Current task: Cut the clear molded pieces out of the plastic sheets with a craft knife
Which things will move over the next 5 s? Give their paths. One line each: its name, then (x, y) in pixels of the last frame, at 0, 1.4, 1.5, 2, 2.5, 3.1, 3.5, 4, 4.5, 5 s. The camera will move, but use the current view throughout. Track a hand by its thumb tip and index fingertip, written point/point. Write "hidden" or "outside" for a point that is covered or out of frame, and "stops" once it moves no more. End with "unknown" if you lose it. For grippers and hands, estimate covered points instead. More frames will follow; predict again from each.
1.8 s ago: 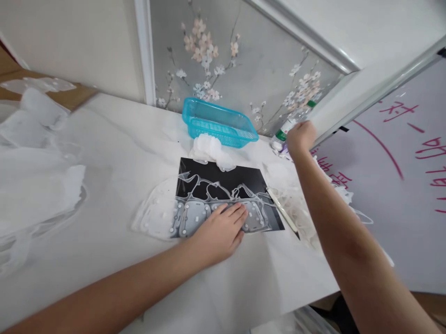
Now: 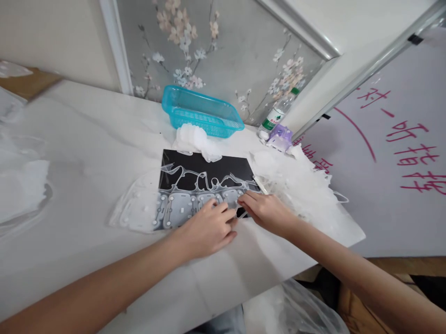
white craft knife: (261, 186) (261, 186) (261, 186) (261, 186) (261, 186) (289, 180) (312, 191) (284, 198) (270, 181) (267, 171)
clear molded plastic sheet: (192, 199) (192, 199) (192, 199) (192, 199) (191, 198) (193, 196) (196, 194) (196, 194) (195, 193) (197, 188)
left hand: (237, 233)/(232, 227) (230, 227)/(225, 231) (230, 227)/(225, 232) (229, 228)/(223, 233) (230, 227)/(234, 219) (229, 229)/(237, 218) (229, 228)/(238, 220) (228, 229)/(238, 220) (229, 229)/(239, 220) (225, 227)/(238, 218)
right hand: (246, 204)/(243, 207) (238, 207)/(232, 204) (239, 206)/(233, 205) (234, 201)/(232, 202) (255, 199)/(252, 189) (280, 178)/(283, 176) (295, 178)/(295, 189) (267, 163)/(272, 194) (244, 157)/(257, 179) (240, 160)/(250, 177)

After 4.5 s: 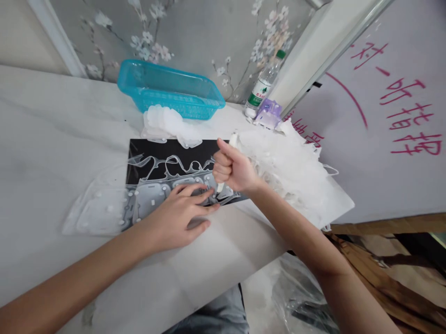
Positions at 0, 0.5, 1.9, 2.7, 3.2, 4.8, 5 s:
white craft knife: (226, 165) (235, 154) (232, 173) (241, 157) (239, 171) hidden (298, 145)
clear molded plastic piece: (217, 186) (217, 186) (219, 183) (225, 177) (224, 187) hidden (283, 149)
left hand: (209, 221)/(220, 209) (204, 219)/(219, 207) (210, 217)/(221, 207) (207, 218)/(219, 205) (211, 203)/(214, 185) (215, 178)/(215, 171) (218, 182)/(216, 179)
right hand: (216, 140)/(233, 163) (218, 144)/(229, 162) (225, 191)/(221, 195) (231, 170)/(231, 172) (225, 183)/(226, 187) unknown

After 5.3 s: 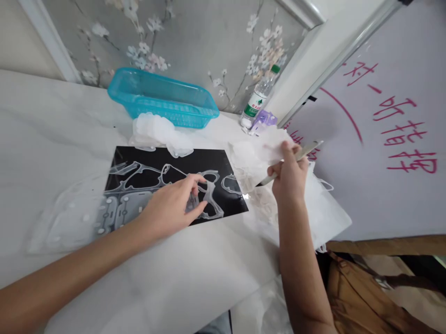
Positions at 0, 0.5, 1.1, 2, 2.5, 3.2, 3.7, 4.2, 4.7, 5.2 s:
white craft knife: (289, 163) (259, 185) (252, 186) (238, 201) (213, 201) (221, 203) (211, 207) (183, 189) (186, 191) (193, 194)
clear molded plastic sheet: (146, 193) (136, 189) (136, 189) (135, 204) stops
clear molded plastic piece: (277, 150) (215, 208) (214, 204) hidden hidden hidden hidden hidden hidden hidden
left hand: (204, 201)/(202, 186) (212, 196)/(202, 206) (207, 191)/(198, 206) (162, 266)/(179, 229) (164, 266)/(180, 229) (166, 264)/(181, 228) (166, 260)/(182, 228) stops
right hand: (285, 142)/(287, 151) (227, 197)/(224, 184) (225, 186)/(215, 178) (242, 187)/(207, 192) (194, 207)/(204, 202) (190, 218)/(188, 229) (184, 219)/(182, 226) (166, 212)/(171, 219) (169, 211)/(172, 217) (174, 211)/(177, 217)

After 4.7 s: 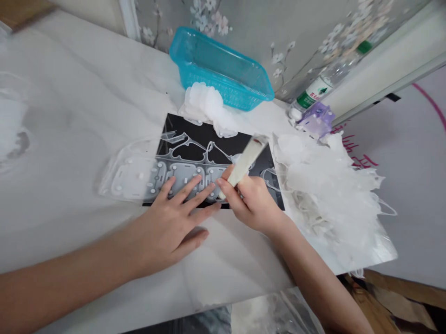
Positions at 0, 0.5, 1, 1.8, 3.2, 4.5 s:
white craft knife: (242, 167) (250, 173) (261, 182) (248, 161) (250, 180) (246, 163)
left hand: (206, 229)/(222, 205) (205, 229)/(223, 203) (204, 226)/(222, 203) (205, 229)/(221, 198) (204, 228)/(212, 201) (206, 227)/(210, 206)
right hand: (221, 184)/(222, 190) (227, 185)/(227, 192) (226, 191)/(222, 197) (225, 189)/(224, 189) (226, 197)/(222, 202) (224, 192)/(219, 194)

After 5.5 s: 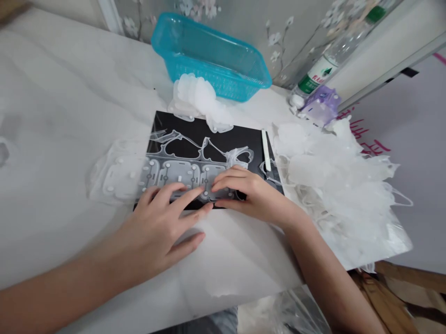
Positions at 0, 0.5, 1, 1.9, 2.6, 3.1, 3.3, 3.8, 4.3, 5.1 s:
clear molded plastic piece: (213, 176) (213, 176) (213, 176) (212, 173) (214, 174) (216, 173) (219, 171) (224, 169) (226, 168) (237, 161)
left hand: (198, 229)/(210, 208) (197, 228)/(208, 208) (198, 227)/(206, 208) (197, 227)/(203, 199) (195, 226)/(203, 199) (196, 225)/(205, 199) stops
right hand: (217, 204)/(211, 198) (218, 192)/(212, 195) (221, 190)/(217, 196) (220, 185)/(210, 185) (216, 186)/(210, 189) (225, 172)/(219, 173) (229, 168)/(226, 168) (233, 165)/(231, 166) (235, 162)/(234, 165) (251, 152)/(254, 156)

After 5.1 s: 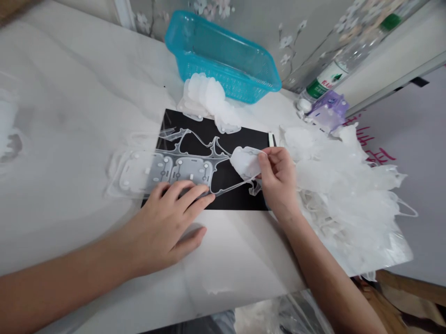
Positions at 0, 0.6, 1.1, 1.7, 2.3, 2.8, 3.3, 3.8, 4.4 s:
clear molded plastic sheet: (188, 163) (192, 169) (193, 169) (191, 170) (192, 169) (185, 165) (187, 158) (187, 158) (195, 172)
clear molded plastic piece: (246, 162) (239, 169) (242, 171) (260, 185) (292, 179) (279, 181) (262, 185) (279, 175) (244, 147)
left hand: (202, 225)/(214, 199) (223, 151)/(218, 154) (227, 153)/(220, 158) (222, 156)/(214, 162) (219, 154)/(212, 160) (214, 164)/(223, 160) (239, 183)/(230, 186) (226, 182)/(215, 188) (209, 139)/(216, 143)
right hand: (261, 155)/(263, 158) (240, 167)/(243, 173) (247, 163)/(248, 166) (268, 180)/(270, 178) (313, 180)/(325, 180) (303, 184)/(307, 184) (261, 176)/(276, 189) (281, 163)/(283, 176) (254, 159)/(248, 148)

